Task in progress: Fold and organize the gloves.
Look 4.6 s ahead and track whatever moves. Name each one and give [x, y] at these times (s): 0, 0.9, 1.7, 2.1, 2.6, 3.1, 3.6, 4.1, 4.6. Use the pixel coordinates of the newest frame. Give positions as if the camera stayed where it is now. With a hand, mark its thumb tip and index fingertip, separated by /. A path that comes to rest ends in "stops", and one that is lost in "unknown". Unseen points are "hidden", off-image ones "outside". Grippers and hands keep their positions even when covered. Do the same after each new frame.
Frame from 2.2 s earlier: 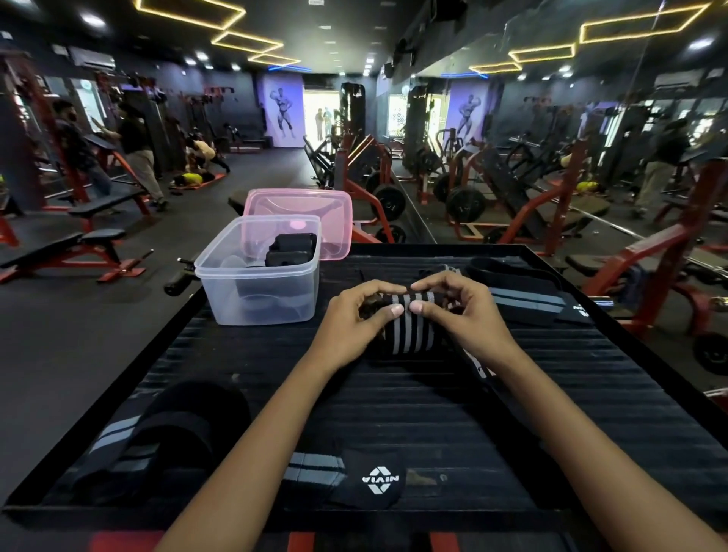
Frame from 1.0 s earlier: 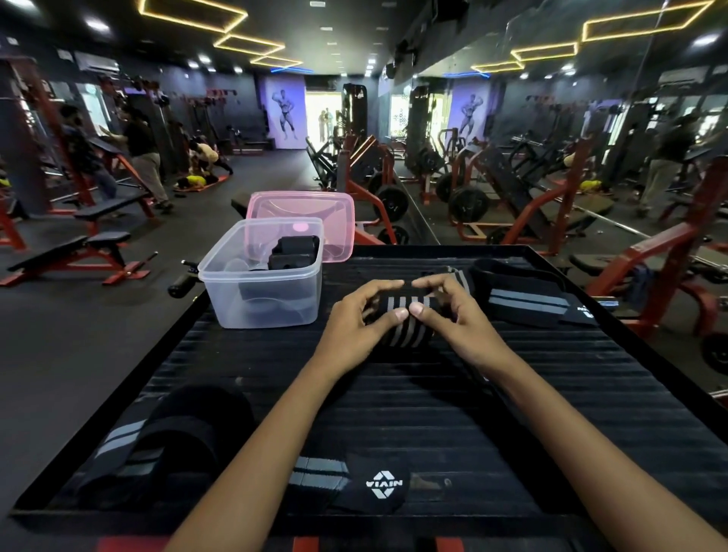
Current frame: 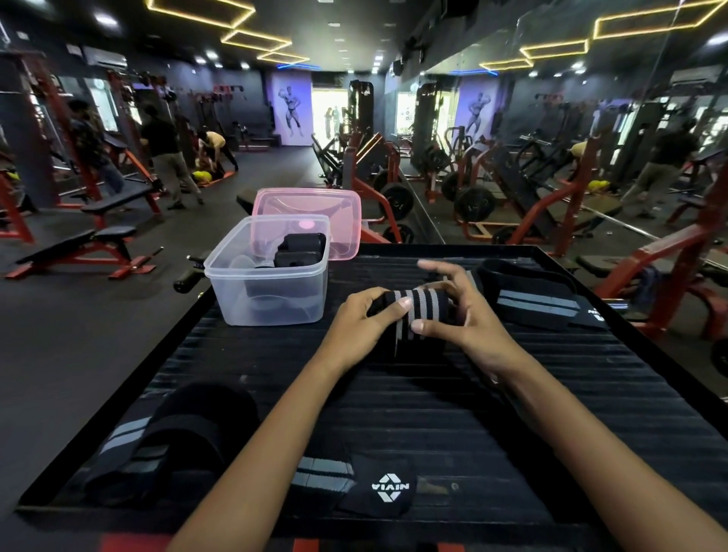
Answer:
black wrist wrap with grey stripes: [414, 315] [415, 317] [403, 325] [418, 314] [409, 294] [397, 304] [418, 301] [405, 308] [408, 298]
left hand: [413, 302]/[413, 304] [414, 324]/[411, 291] [409, 294]/[399, 290] [416, 319]/[410, 279] [393, 282]/[407, 291] [384, 295]/[410, 323] [409, 286]/[415, 290] [393, 277]/[419, 290] [387, 280]/[388, 297]
right hand: [412, 326]/[411, 285] [418, 304]/[412, 294] [408, 340]/[410, 291] [420, 295]/[421, 297] [415, 330]/[421, 271] [408, 340]/[405, 290] [417, 315]/[414, 289] [421, 315]/[425, 306] [413, 303]/[422, 283]

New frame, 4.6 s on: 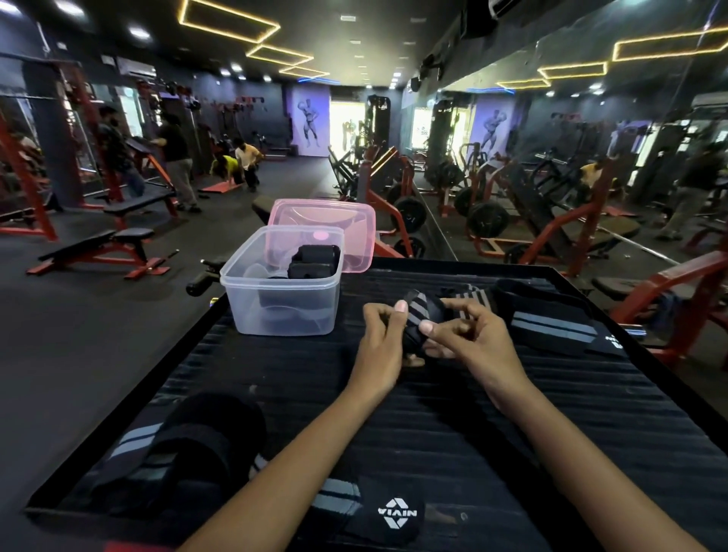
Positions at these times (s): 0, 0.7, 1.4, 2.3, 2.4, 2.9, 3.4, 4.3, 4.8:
black wrist wrap with grey stripes: [421, 316] [418, 323] [366, 312] [360, 295] [361, 296] [362, 307] [364, 312] stops
black wrist wrap with grey stripes: [475, 298] [475, 298] [475, 298] [475, 298] [475, 298] [475, 298] [475, 298] [528, 364] [528, 379]
left hand: [400, 297]/[400, 315] [418, 341]/[412, 317] [365, 337]/[351, 323] [361, 336]/[355, 331] [361, 337]/[355, 331] [360, 336]/[354, 328] [364, 340]/[357, 332] [441, 343]/[432, 319] [458, 360]/[446, 340]
right hand: [425, 322]/[435, 302] [420, 343]/[421, 310] [353, 328]/[357, 302] [347, 318]/[361, 278] [348, 319]/[363, 279] [357, 304]/[375, 294] [361, 326]/[368, 302] [472, 321]/[480, 317] [482, 352]/[484, 332]

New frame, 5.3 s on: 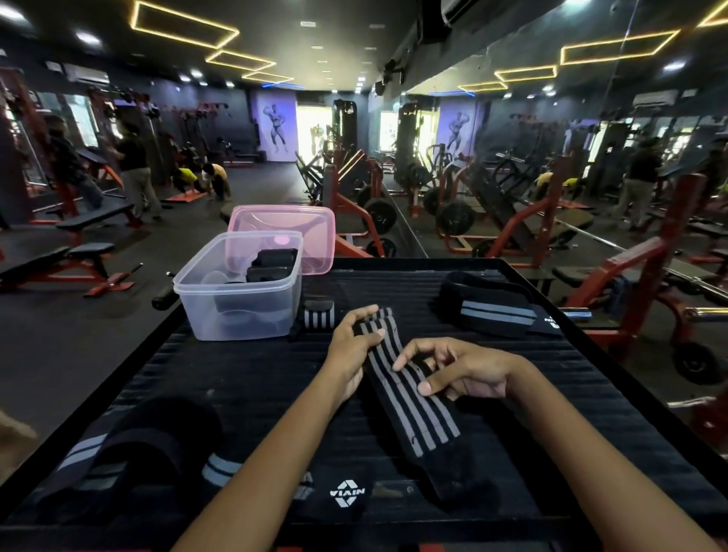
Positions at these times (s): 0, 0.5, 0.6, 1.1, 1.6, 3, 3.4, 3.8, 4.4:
black wrist wrap with grey stripes: [407, 396] [407, 388] [406, 377] [400, 316] [405, 353] [396, 346] [406, 347] [403, 366] [400, 347]
left hand: [382, 335]/[380, 310] [413, 371]/[392, 301] [410, 379]/[395, 313] [380, 305]/[391, 299] [366, 325]/[398, 317] [398, 362]/[393, 349] [414, 377]/[395, 374] [419, 413]/[422, 393] [404, 365]/[387, 386]
right hand: [417, 391]/[396, 368] [425, 302]/[446, 283] [436, 289]/[460, 271] [456, 256]/[453, 252] [432, 378]/[430, 366] [414, 320]/[418, 332] [389, 318]/[405, 306] [378, 330]/[381, 315] [408, 365]/[399, 338]

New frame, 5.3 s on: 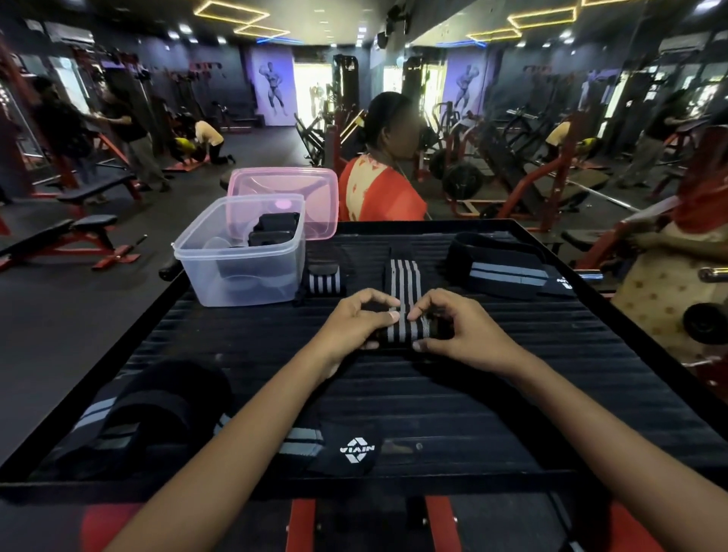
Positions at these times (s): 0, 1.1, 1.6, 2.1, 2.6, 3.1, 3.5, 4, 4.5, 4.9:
black wrist wrap with grey stripes: [405, 313] [407, 314] [410, 314] [415, 314] [418, 324] [418, 326] [419, 329] [419, 331] [426, 345] [426, 339]
left hand: [403, 316]/[402, 309] [410, 321]/[410, 308] [410, 321]/[407, 308] [411, 312]/[409, 299] [407, 305]/[408, 304] [403, 309]/[407, 310] [411, 331]/[412, 307] [412, 320]/[418, 318] [418, 331]/[424, 330] [415, 324]/[415, 328]
right hand: [411, 344]/[414, 321] [412, 314]/[416, 318] [410, 329]/[414, 321] [411, 329]/[414, 309] [408, 343]/[413, 310] [410, 354]/[412, 313] [410, 331]/[420, 331] [426, 302]/[428, 307] [429, 310]/[427, 308] [431, 294]/[433, 292]

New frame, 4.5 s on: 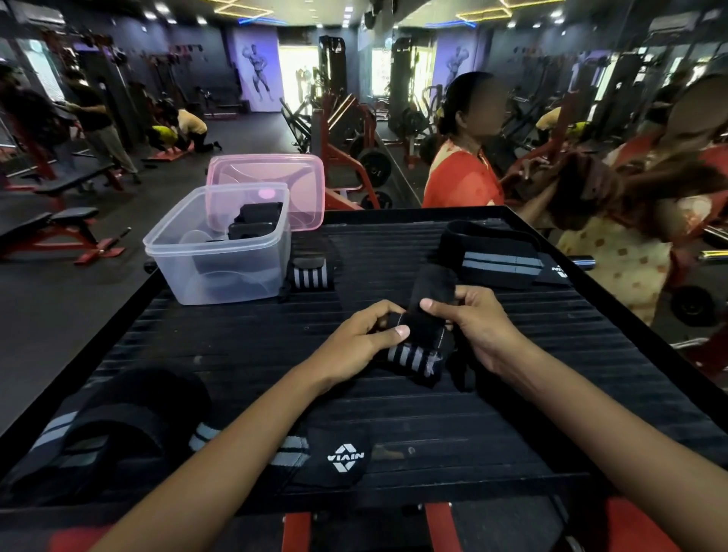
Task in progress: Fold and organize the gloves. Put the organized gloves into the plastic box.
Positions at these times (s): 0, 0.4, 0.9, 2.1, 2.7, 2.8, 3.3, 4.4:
black wrist wrap with grey stripes: [309, 273] [309, 273] [309, 273] [309, 273] [315, 266] [316, 265] [320, 260] [177, 188]
black wrist wrap with grey stripes: [417, 341] [417, 335] [393, 333] [361, 247] [342, 253] [346, 251] [364, 250] [232, 182]
left hand: [409, 327]/[415, 326] [405, 320]/[405, 324] [384, 306]/[371, 311] [363, 309]/[362, 300] [318, 278]/[320, 243] [321, 278]/[321, 238] [333, 252]/[324, 246] [191, 186]/[168, 178]
right hand: [421, 304]/[418, 302] [422, 288]/[424, 286] [408, 313]/[398, 306] [359, 246]/[361, 234] [339, 267]/[339, 252] [341, 265]/[343, 252] [362, 253]/[366, 244] [228, 183]/[234, 166]

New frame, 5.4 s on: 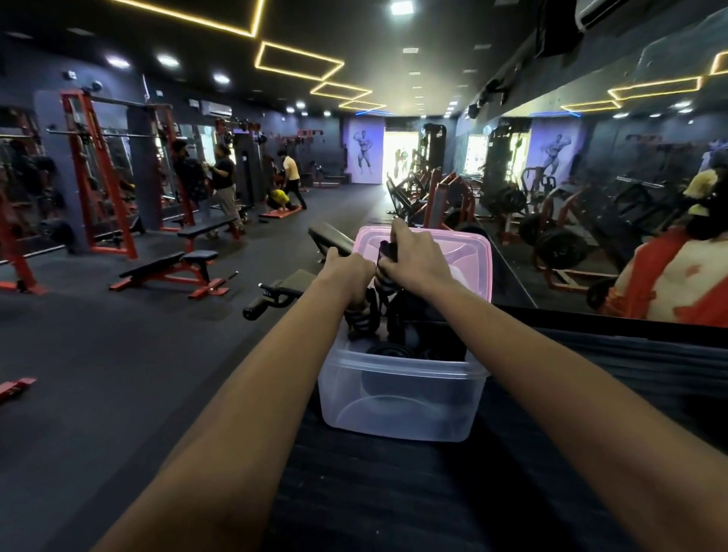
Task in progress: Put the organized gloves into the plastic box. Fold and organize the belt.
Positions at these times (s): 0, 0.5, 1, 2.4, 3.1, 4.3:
black wrist wrap with grey stripes: [389, 279] [381, 296] [375, 315] stops
left hand: [363, 297]/[364, 285] [362, 284]/[365, 273] [354, 280]/[360, 277] [342, 277]/[354, 270] [622, 434]/[618, 393] outside
right hand: [385, 255]/[392, 239] [372, 285]/[383, 271] [376, 308]/[378, 297] [403, 301]/[391, 291] [650, 436]/[640, 425] outside

